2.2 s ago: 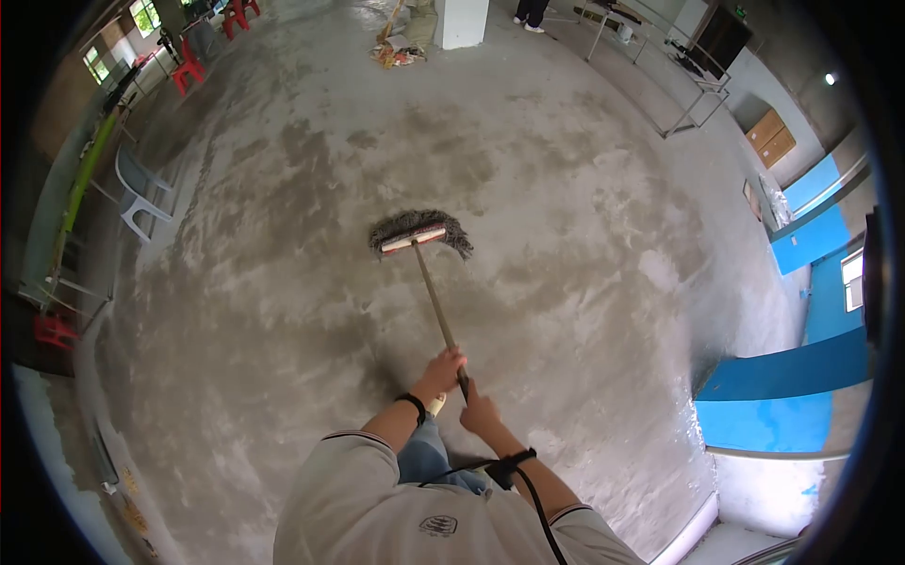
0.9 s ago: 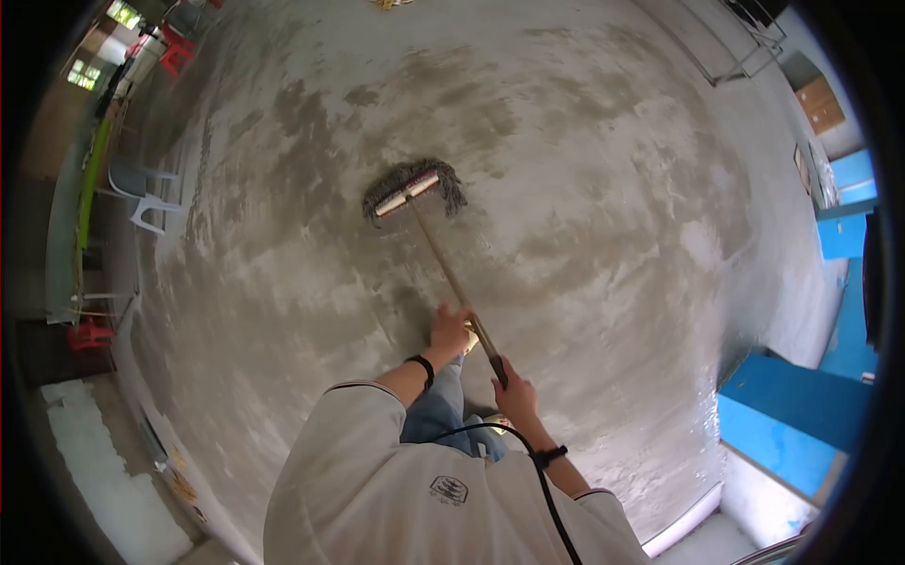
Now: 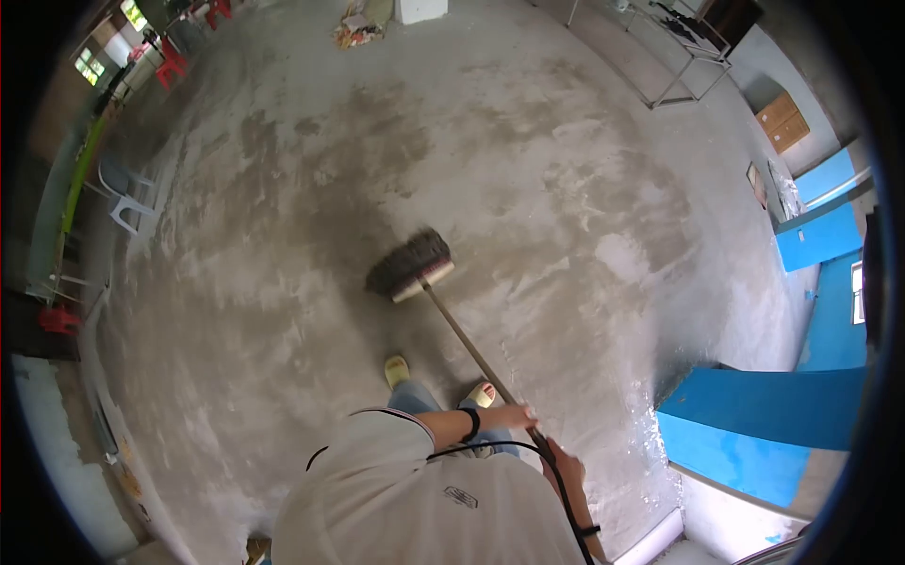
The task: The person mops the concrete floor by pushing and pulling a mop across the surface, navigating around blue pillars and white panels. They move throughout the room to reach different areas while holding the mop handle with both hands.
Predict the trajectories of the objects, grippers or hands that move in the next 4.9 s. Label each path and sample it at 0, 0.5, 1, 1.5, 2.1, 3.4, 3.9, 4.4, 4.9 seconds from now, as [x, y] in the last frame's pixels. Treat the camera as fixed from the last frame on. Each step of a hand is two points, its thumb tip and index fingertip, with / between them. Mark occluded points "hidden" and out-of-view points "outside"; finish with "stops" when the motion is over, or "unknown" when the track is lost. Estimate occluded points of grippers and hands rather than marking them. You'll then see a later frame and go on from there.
string mop with wooden handle: [424, 282] [497, 298] [458, 186] [417, 134] [509, 203] [505, 128] [491, 105] [574, 175] [651, 244]
left hand: [536, 425]/[527, 419] [520, 453]/[507, 445] [475, 304]/[470, 298] [473, 237]/[468, 230] [591, 335]/[588, 330] [544, 242]/[541, 240] [552, 210]/[550, 212] [658, 304]/[654, 305] [692, 379]/[677, 382]
right hand: [542, 458]/[550, 439] [520, 485]/[531, 472] [491, 325]/[497, 313] [478, 245]/[483, 242] [609, 345]/[604, 346] [573, 241]/[576, 228] [574, 212]/[576, 204] [678, 308]/[677, 301] [706, 385]/[710, 378]

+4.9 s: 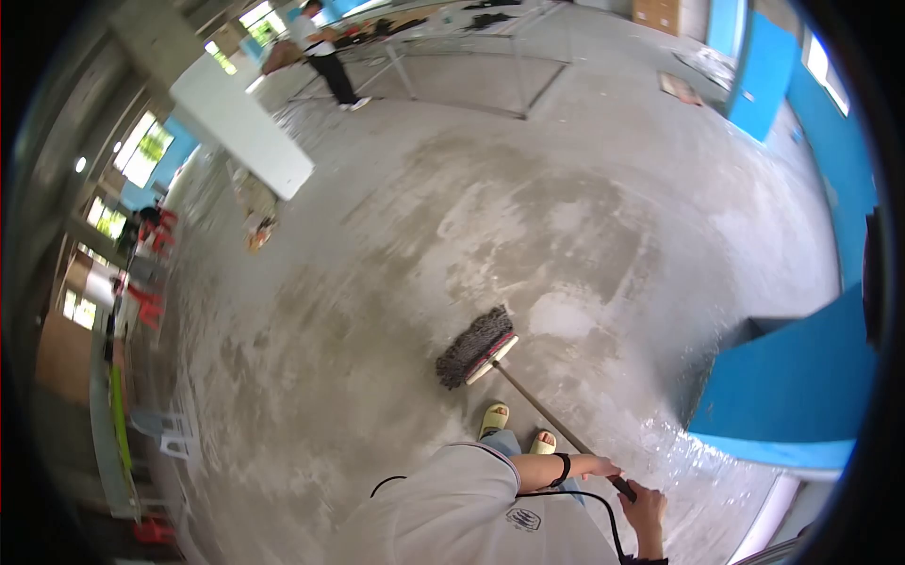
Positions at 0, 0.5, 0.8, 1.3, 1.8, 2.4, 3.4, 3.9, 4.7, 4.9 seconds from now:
string mop with wooden handle: [493, 362] [477, 322] [411, 268] [359, 243] [419, 269] [537, 281] [425, 189] [472, 217] [649, 322] [639, 323]
left hand: [623, 475]/[614, 476] [607, 432]/[596, 440] [516, 377]/[509, 380] [452, 299]/[450, 299] [560, 323]/[559, 323] [667, 387]/[657, 398] [506, 235]/[503, 241] [570, 278]/[579, 272] [731, 445]/[728, 442] [723, 450]/[722, 448]
right hand: [620, 498]/[630, 483] [611, 450]/[619, 436] [514, 385]/[520, 375] [447, 307]/[452, 295] [567, 329]/[570, 323] [676, 392]/[682, 383] [513, 243]/[516, 237] [608, 283]/[605, 271] [766, 456]/[770, 443] [758, 465]/[761, 453]

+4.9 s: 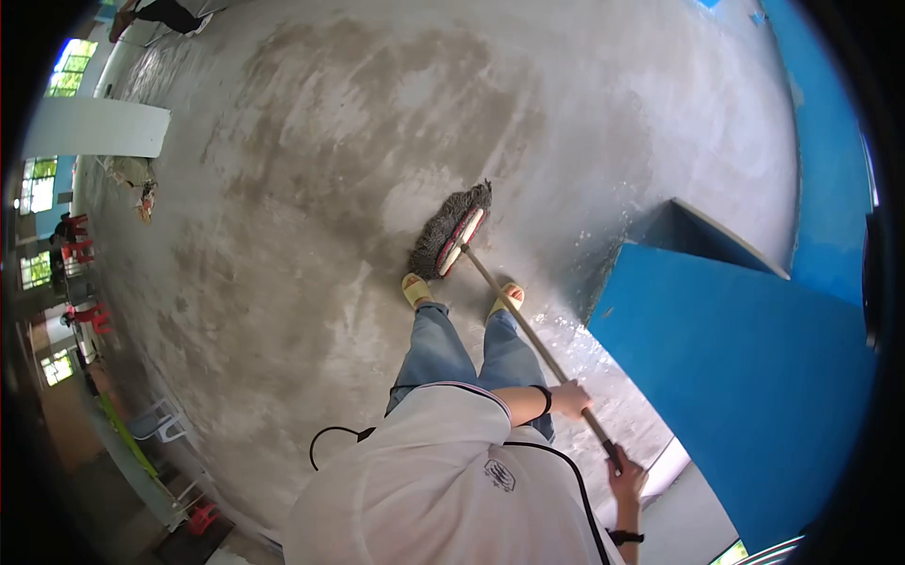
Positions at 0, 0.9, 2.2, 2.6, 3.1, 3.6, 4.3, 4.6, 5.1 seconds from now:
string mop with wooden handle: [462, 246] [352, 162] [434, 188] [340, 113] [249, 71] [270, 73] [467, 55] [485, 58] [500, 80]
left hand: [578, 416]/[580, 409] [435, 283]/[446, 261] [482, 294]/[470, 280] [434, 202]/[411, 189] [318, 90]/[319, 86] [384, 108]/[371, 74] [581, 137]/[590, 137] [580, 171]/[583, 169] [559, 152]/[558, 149]
right hand: [610, 460]/[619, 445] [464, 318]/[473, 303] [521, 382]/[534, 364] [452, 230]/[462, 218] [325, 92]/[335, 90] [391, 81]/[400, 80] [670, 146]/[668, 134] [654, 197]/[652, 184] [599, 166]/[598, 157]

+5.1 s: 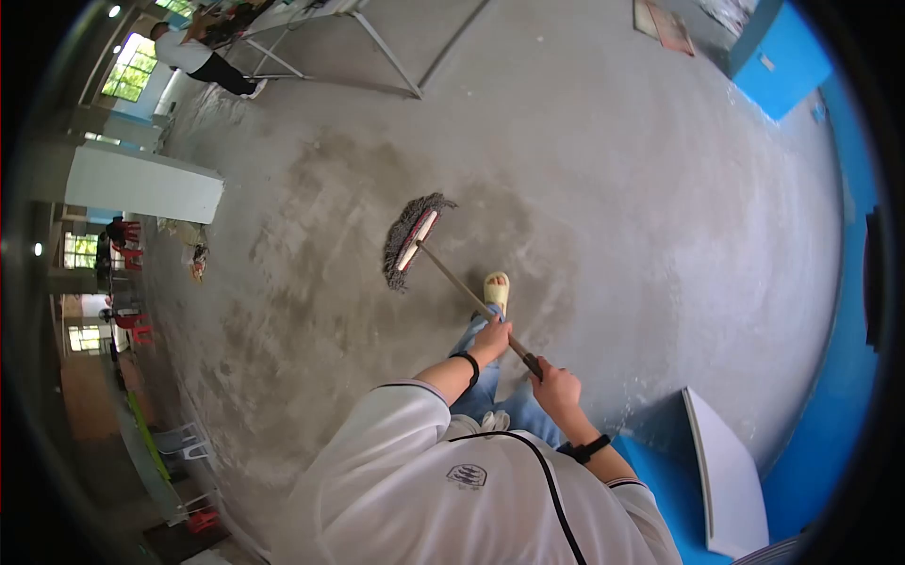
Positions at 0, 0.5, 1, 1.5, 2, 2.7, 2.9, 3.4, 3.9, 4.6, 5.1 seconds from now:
string mop with wooden handle: [419, 243] [432, 257] [447, 262] [576, 303] [602, 283] [449, 216] [441, 228] [517, 247] [679, 313] [644, 208] [653, 213]
left hand: [505, 337]/[508, 330] [516, 304]/[512, 278] [571, 318]/[579, 299] [681, 381]/[679, 359] [648, 362]/[653, 355] [554, 315]/[548, 295] [544, 301]/[539, 287] [629, 296]/[600, 280] [687, 354]/[685, 358] [689, 271]/[686, 275] [707, 264]/[693, 261]
right hand: [534, 377]/[540, 360] [515, 290]/[518, 281] [606, 321]/[606, 311] [726, 436]/[723, 427] [714, 452]/[714, 440] [565, 272]/[567, 271] [574, 298]/[576, 293] [682, 345]/[679, 333] [743, 403]/[746, 389] [765, 273]/[764, 265] [788, 261]/[781, 255]

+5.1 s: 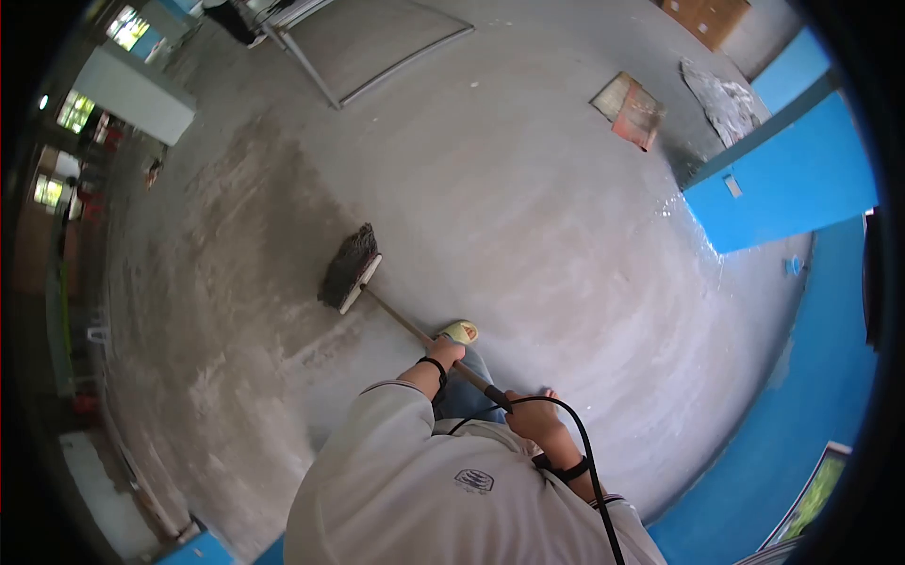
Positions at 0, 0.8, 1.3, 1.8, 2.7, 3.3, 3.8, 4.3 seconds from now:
string mop with wooden handle: [362, 285] [474, 378] [388, 313] [269, 288] [456, 355] [289, 378] [259, 412] [357, 396]
left hand: [458, 356]/[451, 345] [584, 428]/[579, 424] [481, 393]/[463, 381] [392, 338]/[386, 316] [643, 362]/[642, 353] [424, 368]/[423, 362] [394, 400]/[382, 387] [531, 350]/[528, 335]
right hand: [507, 418]/[507, 404] [645, 482]/[643, 462] [538, 454]/[535, 431] [410, 340]/[407, 317] [701, 368]/[680, 350] [478, 371]/[441, 361] [414, 411]/[389, 389] [584, 340]/[556, 327]

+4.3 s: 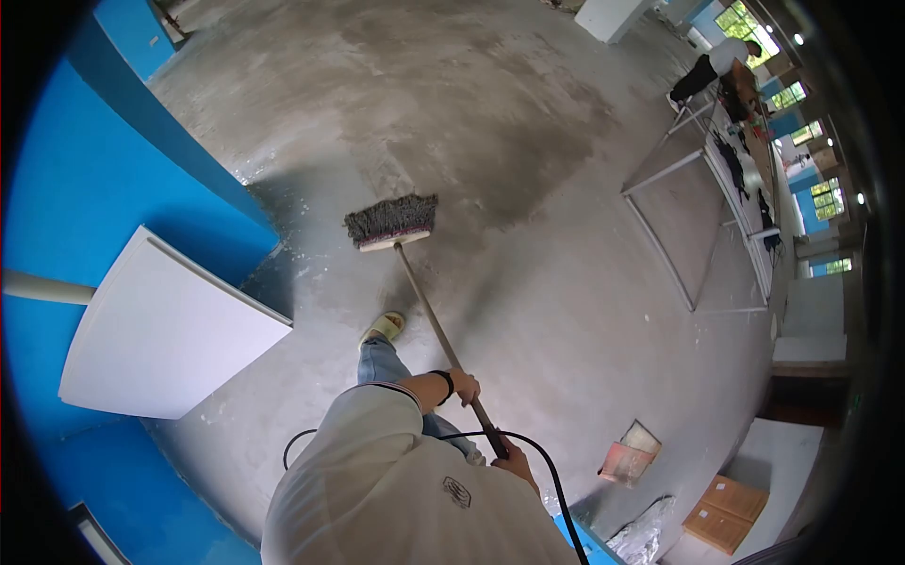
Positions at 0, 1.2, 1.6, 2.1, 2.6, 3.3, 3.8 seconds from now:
string mop with wooden handle: [397, 244] [316, 116] [300, 81] [304, 50] [308, 85] [332, 150] [348, 144]
left hand: [459, 406]/[470, 401] [376, 202]/[389, 184] [360, 164]/[361, 142] [335, 131]/[343, 124] [350, 180]/[354, 184] [370, 320]/[365, 318] [355, 327]/[341, 321]
right hand: [490, 455]/[496, 429] [403, 212]/[406, 194] [367, 159]/[370, 142] [369, 115]/[369, 105] [374, 166]/[378, 157] [374, 279]/[379, 295] [336, 277]/[341, 284]

